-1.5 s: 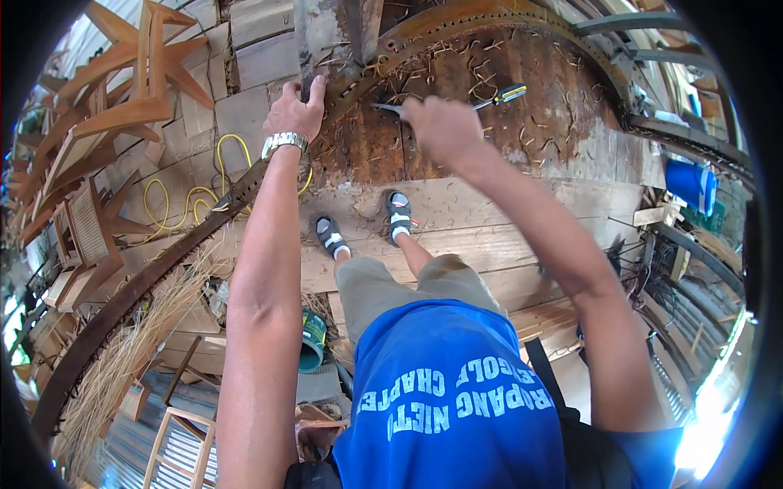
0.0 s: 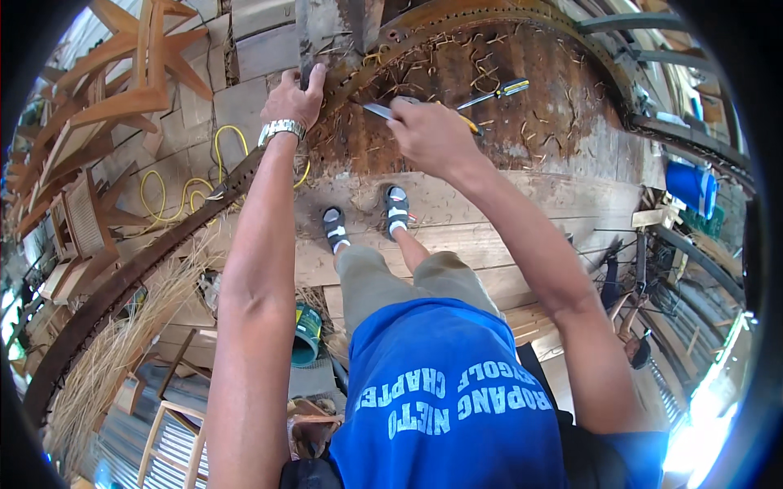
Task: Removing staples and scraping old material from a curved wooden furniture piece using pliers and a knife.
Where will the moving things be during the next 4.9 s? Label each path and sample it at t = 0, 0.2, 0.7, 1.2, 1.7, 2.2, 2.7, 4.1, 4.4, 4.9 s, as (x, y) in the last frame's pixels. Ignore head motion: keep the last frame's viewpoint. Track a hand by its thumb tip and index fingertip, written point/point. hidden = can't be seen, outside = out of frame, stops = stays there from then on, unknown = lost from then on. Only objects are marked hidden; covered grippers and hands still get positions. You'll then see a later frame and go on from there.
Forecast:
steel knife: (391, 115) (397, 122) (385, 109) (376, 106) (381, 108) (368, 120) (363, 130) (511, 119) stops
yellow and black pliers: (455, 119) (455, 119) (455, 119) (455, 119) (455, 119) (455, 119) (455, 119) (452, 95) (451, 84) (405, 112)
left hand: (321, 66)/(295, 75) (322, 67)/(294, 76) (323, 67)/(295, 78) (325, 69)/(297, 79) (327, 67)/(298, 77) (322, 68)/(293, 75) (322, 67)/(293, 76) (342, 129)/(350, 129) (339, 105)/(346, 106) (388, 168)/(390, 169)
right hand: (394, 125)/(400, 123) (410, 137)/(415, 130) (396, 120)/(402, 114) (384, 117)/(394, 114) (396, 122)/(401, 121) (377, 132)/(384, 129) (371, 147)/(375, 141) (440, 112)/(447, 87) (445, 97)/(459, 83) (408, 130)/(418, 117)

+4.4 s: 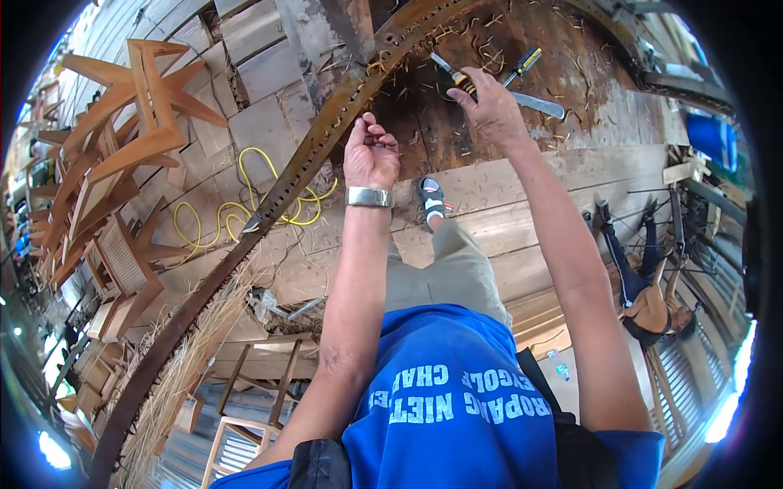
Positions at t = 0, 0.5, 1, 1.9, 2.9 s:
yellow and black pliers: (459, 79) (421, 118) (393, 152) (387, 151) (380, 168)
left hand: (353, 116)/(360, 116) (414, 171)/(416, 171) (363, 140)/(305, 114) (303, 107)/(295, 124) (318, 100)/(308, 115)
right hand: (456, 89)/(467, 72) (426, 129)/(434, 114) (384, 158)/(392, 157) (373, 153)/(380, 166) (368, 174)/(374, 179)

